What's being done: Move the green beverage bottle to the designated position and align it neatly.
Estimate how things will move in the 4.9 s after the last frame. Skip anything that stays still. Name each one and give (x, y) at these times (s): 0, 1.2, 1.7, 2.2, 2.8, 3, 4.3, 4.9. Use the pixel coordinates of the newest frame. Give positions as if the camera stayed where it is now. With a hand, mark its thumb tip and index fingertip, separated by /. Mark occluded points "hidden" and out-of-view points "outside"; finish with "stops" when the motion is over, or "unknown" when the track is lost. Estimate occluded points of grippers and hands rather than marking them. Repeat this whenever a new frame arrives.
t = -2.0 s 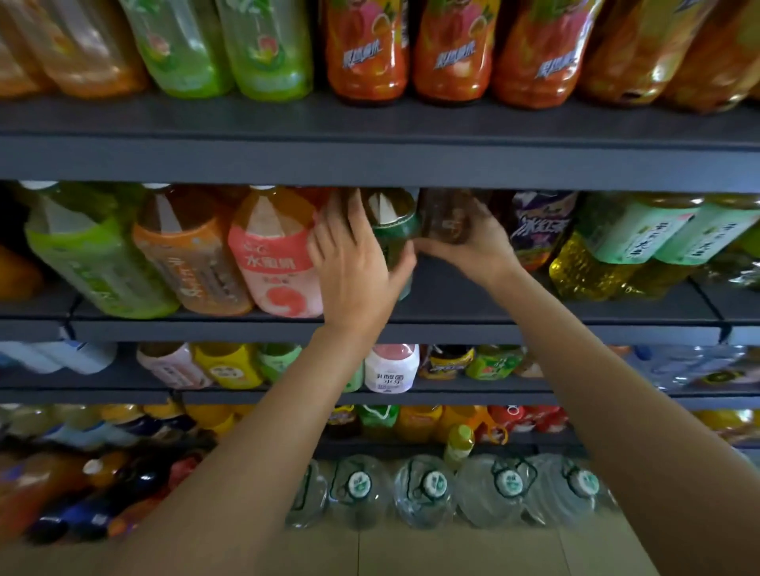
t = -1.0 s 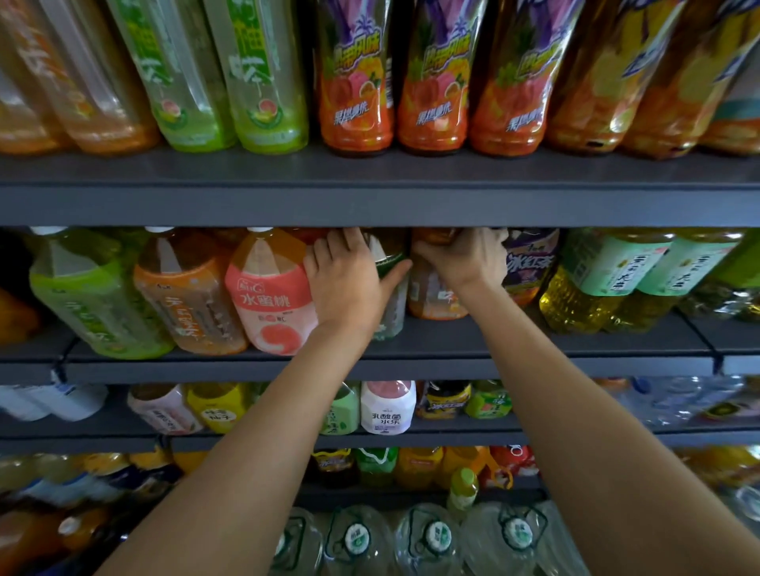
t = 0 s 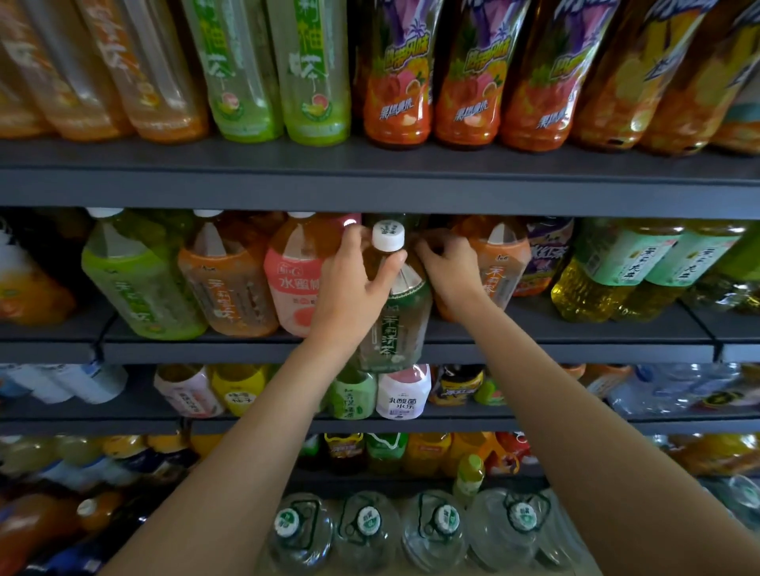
dark green-label tea bottle: (393, 303) (381, 313) (414, 280) (398, 274) (404, 273) (405, 273) (383, 282) (383, 282)
orange-label tea bottle: (489, 264) (494, 268) (494, 268) (495, 262) (470, 269) (467, 264) (474, 269) (473, 273)
purple-label iced tea bottle: (546, 255) (546, 255) (546, 255) (546, 255) (546, 255) (546, 255) (520, 257) (535, 275)
left hand: (401, 250)/(375, 233) (392, 257)/(371, 234) (416, 230)/(385, 207) (403, 276)/(371, 241) (430, 257)/(369, 214) (429, 258)/(367, 215) (504, 250)/(445, 212) (502, 251)/(447, 211)
right hand: (414, 237)/(414, 237) (407, 254)/(432, 232) (406, 329)/(427, 286) (442, 278)/(465, 278) (439, 264)/(517, 238) (430, 258)/(515, 232) (496, 245)/(550, 225) (505, 279)/(584, 230)

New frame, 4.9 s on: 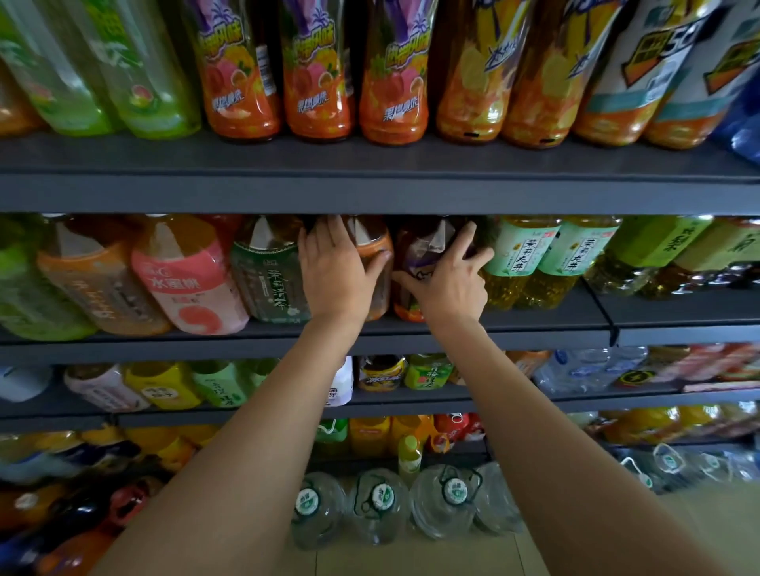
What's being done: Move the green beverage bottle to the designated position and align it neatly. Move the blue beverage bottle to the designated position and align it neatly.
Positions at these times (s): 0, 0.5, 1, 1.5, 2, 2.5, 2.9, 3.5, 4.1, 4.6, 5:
orange-label tea bottle: (366, 267) (360, 269) (350, 281) stops
purple-label iced tea bottle: (425, 268) (423, 270) (438, 281) stops
left hand: (385, 246)/(328, 204) (349, 276)/(323, 215) (489, 213)/(500, 165) outside outside outside outside outside outside outside outside
right hand: (396, 273)/(473, 222) (403, 280)/(475, 222) (612, 262)/(614, 245) outside outside outside outside outside outside outside outside

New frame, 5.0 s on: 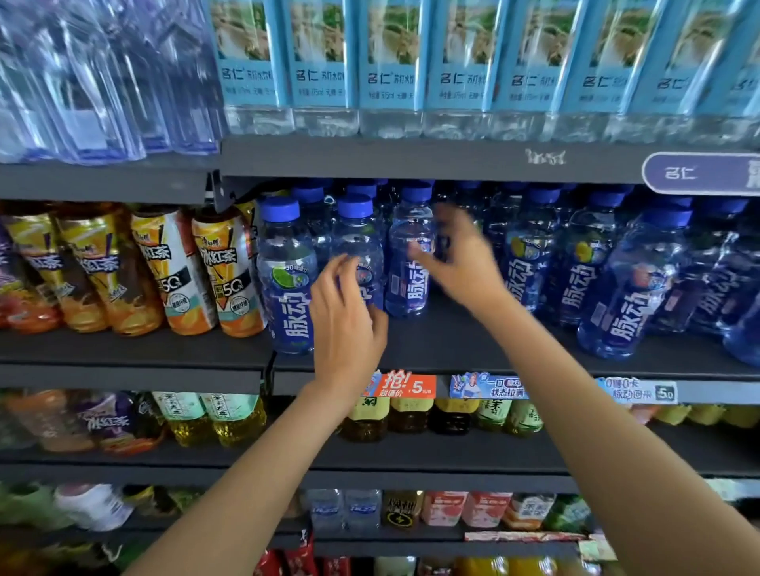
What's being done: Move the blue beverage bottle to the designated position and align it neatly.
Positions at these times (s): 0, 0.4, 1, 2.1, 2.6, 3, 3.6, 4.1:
blue bottle with yellow fruit label: (527, 252) (524, 254) (414, 274) (422, 266) (420, 262) (420, 262) (416, 266) (412, 272)
blue bottle with peach label: (633, 283) (633, 283) (633, 283) (480, 262) (470, 251) (470, 251) hidden hidden
blue bottle with yellow fruit label: (584, 261) (584, 261) (584, 261) (584, 261) (584, 261) (578, 258) (472, 277) (477, 265)
left hand: (371, 307)/(356, 260) (388, 307)/(401, 272) (363, 313)/(378, 285) (422, 327)/(430, 318) (441, 320)/(453, 305) (452, 307)/(458, 274) (408, 302)/(424, 254) (489, 305)/(499, 255)
right hand: (411, 252)/(439, 208) (499, 263)/(561, 221) (402, 288)/(424, 257) (453, 279)/(486, 270) (498, 280)/(527, 262) (556, 264)/(621, 217) (457, 291)/(497, 253) (523, 294)/(553, 263)

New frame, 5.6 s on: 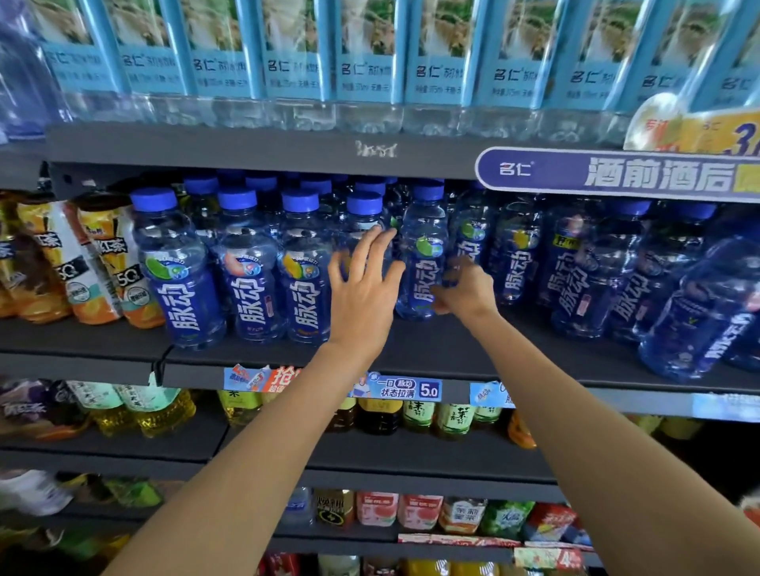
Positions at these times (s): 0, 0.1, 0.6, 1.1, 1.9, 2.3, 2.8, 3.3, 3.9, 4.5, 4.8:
blue bottle with peach label: (597, 271) (597, 271) (600, 271) (489, 263) (474, 256) (491, 251) stops
blue bottle with peach label: (707, 303) (707, 303) (707, 303) (707, 303) (707, 303) (707, 303) outside (492, 278) (436, 272) (424, 275) (424, 275)
left hand: (377, 308)/(391, 281) (397, 308)/(414, 289) (454, 316)/(465, 288) (433, 311)/(434, 268) (427, 321)/(430, 268) (494, 317)/(495, 274) (663, 367)/(629, 301) (463, 322)/(431, 292) (412, 322)/(394, 297) (559, 324)/(561, 302) (571, 318)/(567, 297)
right hand: (432, 288)/(448, 266) (466, 287)/(480, 270) (575, 270)/(639, 259) (477, 272)/(507, 243) (479, 266)/(488, 257) (557, 271)/(584, 261) (655, 312)/(708, 321) (447, 314)/(479, 298) (404, 306)/(448, 294) (643, 285)/(699, 277) (631, 284)/(687, 280)

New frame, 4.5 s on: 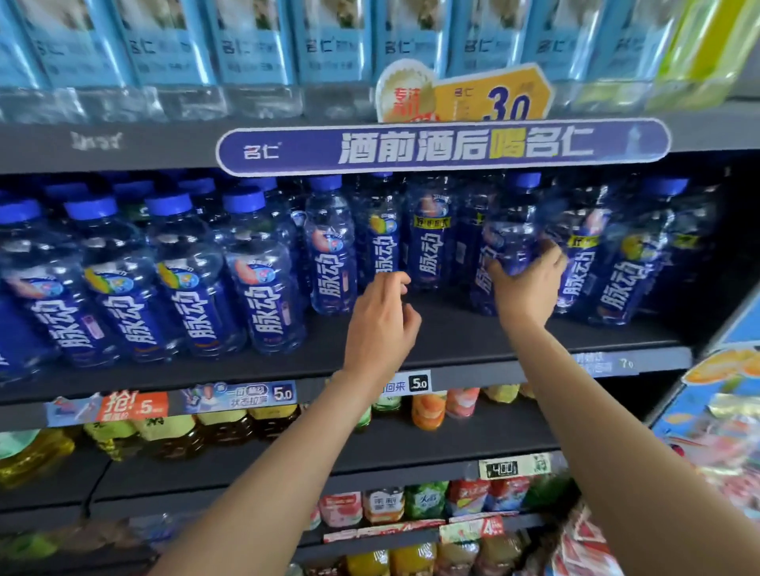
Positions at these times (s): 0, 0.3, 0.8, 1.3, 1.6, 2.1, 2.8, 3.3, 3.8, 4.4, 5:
blue bottle with peach label: (507, 245) (508, 242) (427, 253) (380, 244) (379, 246) (379, 246) (373, 254) (327, 270) (330, 258) (323, 260) (328, 269)
left hand: (405, 306)/(406, 284) (424, 299)/(420, 278) (438, 304)/(401, 269) (386, 286)/(353, 257) (463, 288)/(452, 249) (551, 273)/(528, 249) (309, 301)/(294, 280) (293, 290)/(267, 274) (355, 259)/(289, 222) (361, 271)/(344, 224) (614, 301)/(597, 245)
right hand: (491, 257)/(541, 243) (487, 257)/(536, 247) (420, 286)/(449, 253) (387, 275)/(410, 256) (523, 235)/(566, 211) (562, 253)/(602, 210) (370, 293)/(398, 280) (341, 295)/(353, 288) (362, 235)/(400, 177) (413, 238)/(411, 221) (614, 253)/(660, 245)

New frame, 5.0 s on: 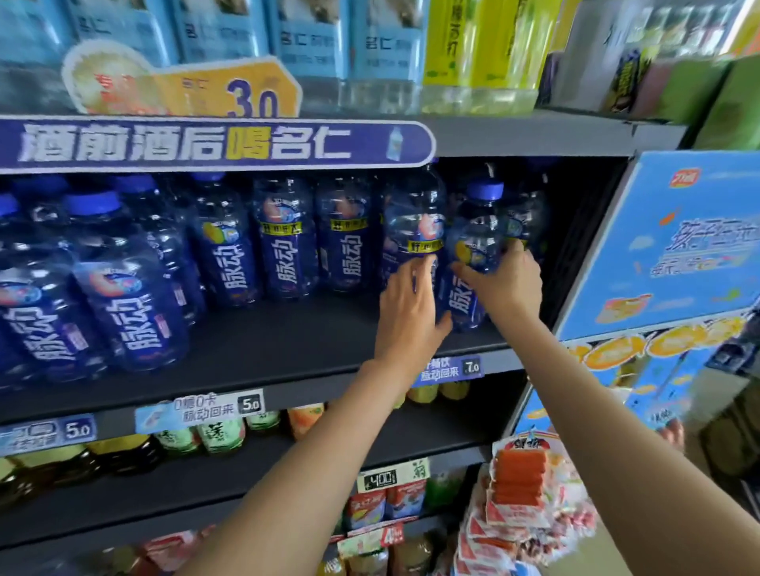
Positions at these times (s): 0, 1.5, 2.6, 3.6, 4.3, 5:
blue bottle with peach label: (125, 283) (125, 283) (125, 283) (125, 283) (101, 274) outside
blue bottle with yellow fruit label: (473, 255) (212, 260) (212, 260) (212, 260) (202, 262) (145, 308)
large blue bottle with peach label: (414, 238) (414, 246) (386, 248) (288, 252) (278, 250) (278, 250)
large blue bottle with lime label: (525, 226) (525, 226) (511, 243) (354, 249) (332, 244) (332, 244)
left hand: (449, 307)/(430, 250) (375, 295)/(363, 261) (409, 284)/(345, 271) (318, 300)/(255, 277) (157, 302)/(80, 284) (154, 248)/(123, 222)
right hand: (453, 258)/(498, 249) (415, 258)/(459, 241) (485, 247)/(554, 206) (348, 282)/(391, 236) (176, 272)/(226, 202) (150, 284)/(147, 267)

